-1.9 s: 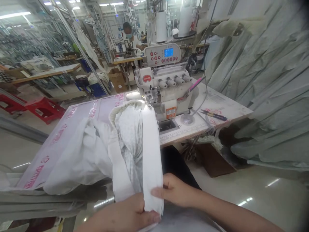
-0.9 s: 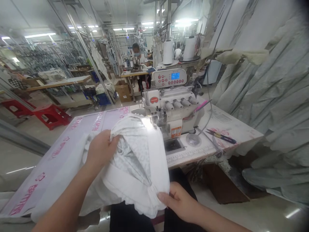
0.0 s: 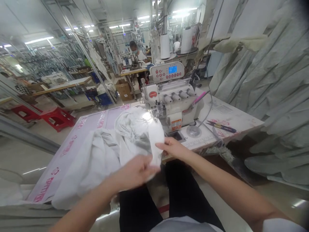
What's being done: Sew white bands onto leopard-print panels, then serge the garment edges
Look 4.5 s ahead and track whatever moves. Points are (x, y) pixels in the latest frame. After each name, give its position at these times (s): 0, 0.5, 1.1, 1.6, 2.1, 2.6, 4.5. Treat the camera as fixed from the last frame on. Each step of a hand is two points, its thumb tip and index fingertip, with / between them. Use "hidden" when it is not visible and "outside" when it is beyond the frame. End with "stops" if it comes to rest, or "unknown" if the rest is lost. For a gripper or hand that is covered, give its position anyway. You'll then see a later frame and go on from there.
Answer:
white pants with elastic waistband: (113, 155) (117, 167) (114, 163) (109, 154) (117, 146) (110, 154) (110, 174)
left hand: (158, 171)/(147, 179) (158, 187)/(160, 192) (130, 142)/(119, 151) (141, 136)/(141, 141) unknown
right hand: (156, 147)/(160, 150) (160, 188)/(167, 200) (159, 183)/(169, 196) (155, 146)/(161, 154) (156, 115)/(160, 121) (156, 147)/(159, 156) (155, 207)/(164, 214)

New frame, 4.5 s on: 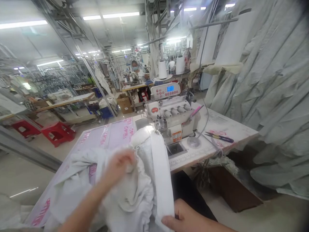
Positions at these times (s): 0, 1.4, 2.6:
white pants with elastic waistband: (118, 187) (124, 162) (122, 179)
left hand: (149, 171)/(148, 182) (135, 130)/(135, 129) (142, 164)/(139, 168)
right hand: (163, 221)/(173, 230) (159, 158)/(165, 167) outside

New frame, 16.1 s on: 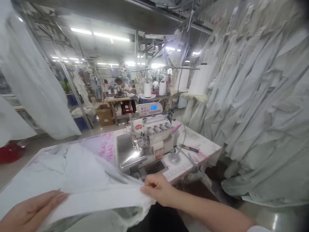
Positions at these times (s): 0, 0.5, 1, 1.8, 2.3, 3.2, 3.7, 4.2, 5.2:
white pants with elastic waistband: (80, 180) (71, 206) (77, 198) (99, 177) (103, 175) (100, 199) (96, 203) (98, 204) (97, 188)
right hand: (141, 185)/(150, 188) (137, 197)/(138, 203) (123, 202)/(127, 212) (146, 178)/(149, 188) (145, 174)/(146, 183) outside outside outside (140, 170)/(144, 176)

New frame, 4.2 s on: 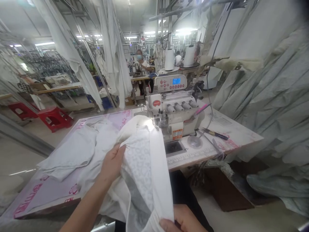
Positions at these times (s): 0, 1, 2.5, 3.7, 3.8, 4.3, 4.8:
white pants with elastic waistband: (116, 168) (115, 155) (115, 169) (118, 172) (118, 172) (116, 163) (119, 156)
left hand: (125, 145)/(128, 144) (147, 151)/(145, 155) (126, 143)/(123, 154) unknown
right hand: (161, 224)/(170, 231) (155, 146)/(158, 153) (162, 205)/(168, 218) (156, 231)/outside outside (159, 229)/outside (159, 173)/(165, 185)

